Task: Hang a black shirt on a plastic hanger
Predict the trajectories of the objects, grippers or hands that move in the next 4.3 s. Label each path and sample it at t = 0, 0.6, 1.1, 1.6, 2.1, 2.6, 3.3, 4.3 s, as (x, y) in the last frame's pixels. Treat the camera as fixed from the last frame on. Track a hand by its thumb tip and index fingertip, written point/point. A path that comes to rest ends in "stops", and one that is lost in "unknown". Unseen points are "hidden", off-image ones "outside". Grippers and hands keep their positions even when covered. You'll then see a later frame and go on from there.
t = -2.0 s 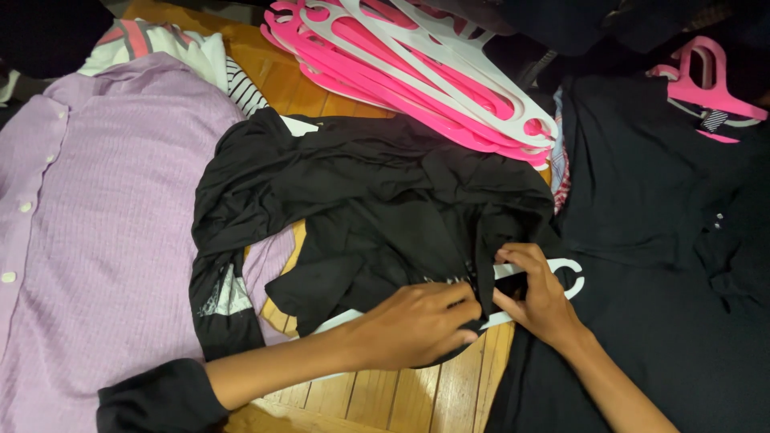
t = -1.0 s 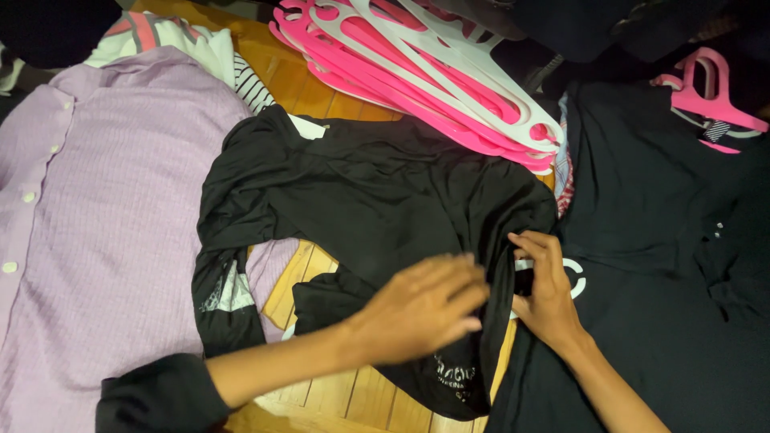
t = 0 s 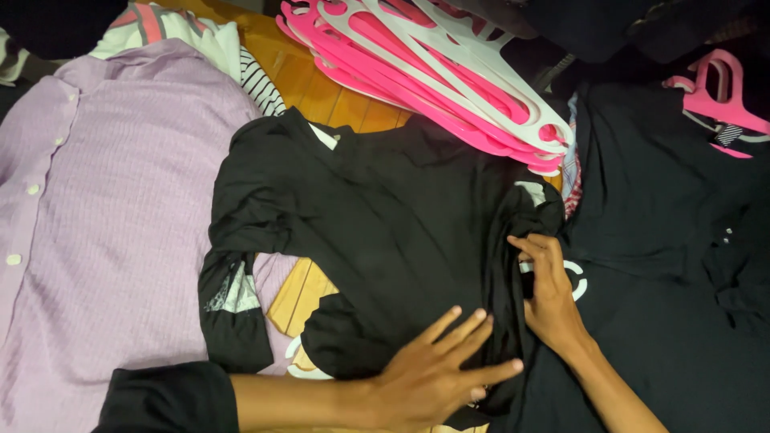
black shirt with white print: (391, 247) (375, 248) (379, 247) (395, 281) (411, 247) (430, 265) (426, 257) (398, 225)
white plastic hanger: (439, 301) (436, 302) (440, 301) (447, 283) (478, 252) (476, 255) (472, 258) (468, 225)
left hand: (483, 390)/(520, 365) (480, 311)/(489, 273) (459, 283)/(476, 257) (486, 389)/(520, 369) (486, 342)/(501, 316) (329, 207)/(325, 178) (369, 175)/(365, 152) (285, 195)/(283, 201)
right hand: (510, 278)/(513, 238) (505, 278)/(512, 239) (503, 275)/(514, 240) (535, 264)/(516, 250) (549, 257)/(548, 224) (522, 259)/(538, 228) (522, 261)/(537, 229) (524, 244)/(532, 213)

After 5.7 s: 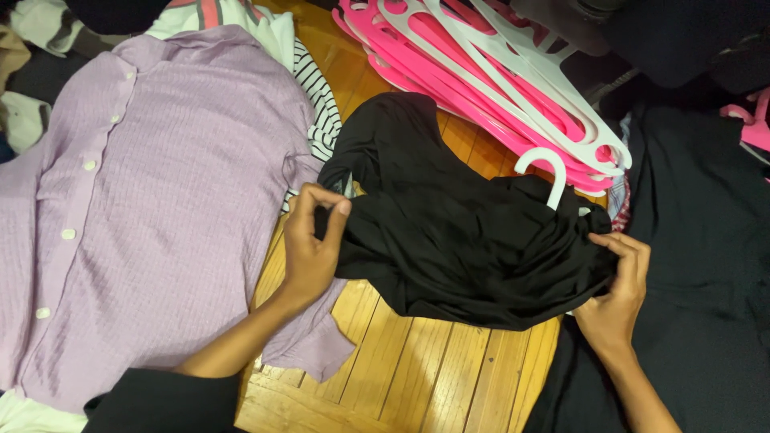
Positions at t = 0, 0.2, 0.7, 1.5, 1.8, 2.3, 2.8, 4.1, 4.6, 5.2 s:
black shirt with white print: (457, 235) (456, 234) (455, 228) (454, 221) (453, 222) (455, 228) (453, 233) (446, 246) stops
white plastic hanger: (532, 238) (537, 236) (542, 233) (555, 228) (557, 228) (552, 233) (518, 245) (529, 238) (522, 242) (521, 242)
left hand: (342, 202)/(341, 207) (306, 189)/(312, 193) (320, 197)/(327, 201) (311, 212)/(320, 217) (349, 257)/(353, 258) (391, 297)/(395, 281) (416, 289)/(435, 255) (433, 339)/(445, 320) (447, 327)/(471, 274) (482, 261)/(506, 222)
right hand: (578, 265)/(595, 239) (582, 262)/(599, 238) (585, 265)/(603, 238) (593, 263)/(610, 237) (595, 263)/(613, 237) (588, 265)/(605, 238) (564, 267)/(583, 239) (579, 259)/(594, 238) (564, 261)/(562, 243) (550, 264)/(558, 242)

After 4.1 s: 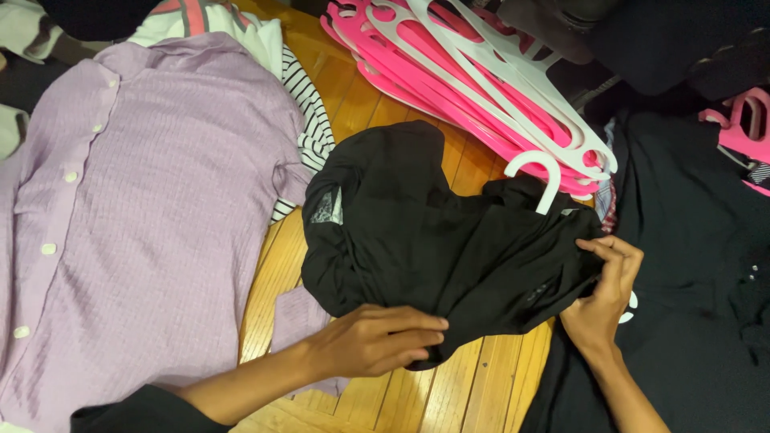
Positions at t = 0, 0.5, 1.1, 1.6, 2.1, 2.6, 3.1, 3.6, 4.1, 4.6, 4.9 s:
black shirt with white print: (439, 253) (442, 255) (442, 250) (439, 236) (444, 252) (436, 264) (444, 266) (450, 261) (452, 261) (455, 264) (461, 283)
white plastic hanger: (520, 243) (514, 246) (513, 247) (511, 244) (519, 241) (522, 240) (524, 236) (535, 223) (537, 220) (535, 218) (530, 219)
left hand: (428, 347)/(439, 328) (442, 335)/(465, 281) (474, 267)/(497, 229) (483, 287)/(512, 259) (489, 326)/(512, 300) (494, 349)/(517, 309) (362, 169)/(364, 166) (342, 170)/(348, 171) (428, 255)/(434, 234) (439, 275)/(422, 267) (454, 321)/(443, 305)
right hand: (569, 263)/(583, 242) (555, 265)/(553, 248) (541, 268)/(548, 247) (546, 265)/(554, 243) (568, 263)/(569, 243) (573, 266)/(574, 243) (564, 257)/(582, 242) (591, 263)/(593, 241) (594, 266)/(596, 242) (593, 264)/(595, 241) (592, 259)/(592, 239)

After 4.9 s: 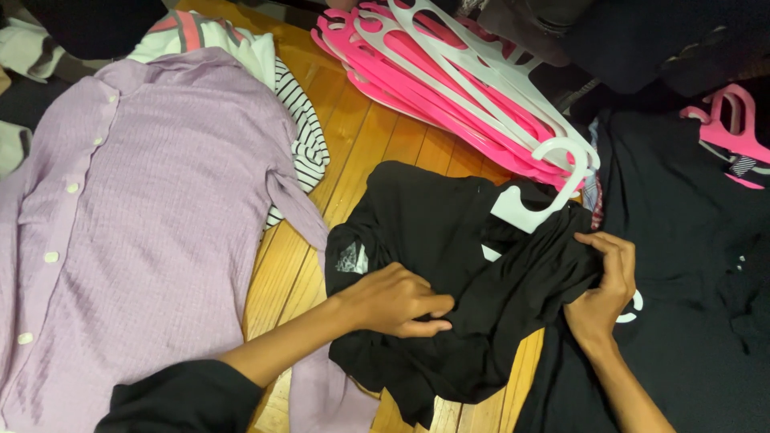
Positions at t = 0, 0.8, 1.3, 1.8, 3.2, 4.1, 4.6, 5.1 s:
black shirt with white print: (455, 283) (446, 298) (447, 299) (447, 296) (450, 274) (433, 272) (437, 282) (443, 293)
white plastic hanger: (520, 219) (505, 240) (497, 243) (479, 237) (445, 201) (430, 184) (430, 189) (438, 185)
left hand: (448, 320)/(437, 304) (395, 215)/(384, 228) (414, 240)/(394, 228) (390, 232)/(390, 224) (353, 204)/(341, 206) (343, 200)/(333, 202) (345, 201)/(336, 199) (345, 198)/(330, 190)
right hand: (581, 256)/(580, 236) (552, 260)/(570, 245) (550, 261)/(562, 247) (568, 253)/(572, 242) (608, 258)/(617, 258) (535, 277)/(540, 263) (529, 305)/(524, 304) (535, 363)/(523, 367)

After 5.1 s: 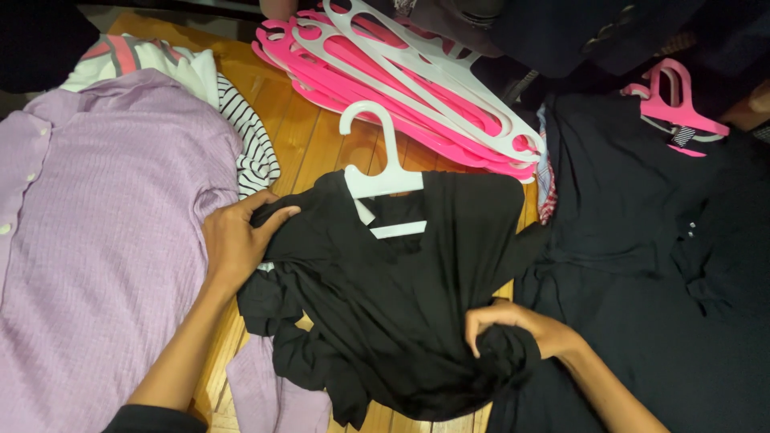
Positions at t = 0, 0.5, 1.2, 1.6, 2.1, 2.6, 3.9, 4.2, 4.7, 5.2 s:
black shirt with white print: (397, 295) (400, 294) (388, 275) (389, 301) (389, 301) (405, 287) (394, 300) (388, 302) (398, 320) (386, 358)
white plastic hanger: (387, 186) (388, 181) (370, 146) (396, 223) (366, 228) (394, 193) (480, 221) (490, 223) (473, 250) (420, 264)
left hand: (294, 210)/(279, 203) (286, 201)/(273, 198) (269, 196)/(254, 203) (271, 217)/(262, 224) (248, 234)/(241, 218) (244, 206)/(234, 205) (280, 223)/(275, 198) (213, 192)/(228, 187) (319, 247)/(320, 226) (244, 264)/(252, 272)
right hand: (485, 354)/(480, 359) (497, 354)/(480, 354) (487, 304)/(475, 278) (563, 226)/(569, 201) (598, 253)/(551, 271) (706, 249)/(688, 252) (553, 231)/(556, 227) (555, 232)/(560, 229) (546, 236)/(549, 233) (549, 238)/(668, 192)

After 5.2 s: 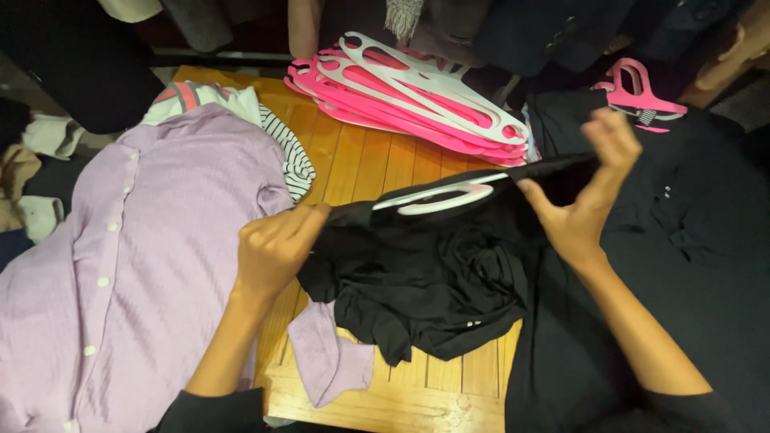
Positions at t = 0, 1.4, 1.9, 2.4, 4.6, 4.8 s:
black shirt with white print: (421, 265) (386, 228) (372, 195) (370, 191) (732, 309) (728, 272)
white plastic hanger: (439, 192) (246, 130) (246, 139) (242, 136) outside outside
left hand: (314, 206)/(317, 216) (212, 217)/(201, 247) (215, 219)/(206, 248) (215, 218)/(205, 247) (677, 167)/(663, 160) (669, 162)/(666, 154)
right hand: (528, 166)/(600, 117) (586, 246)/(552, 198) (536, 229)/(537, 176) (527, 229)/(525, 190) outside outside

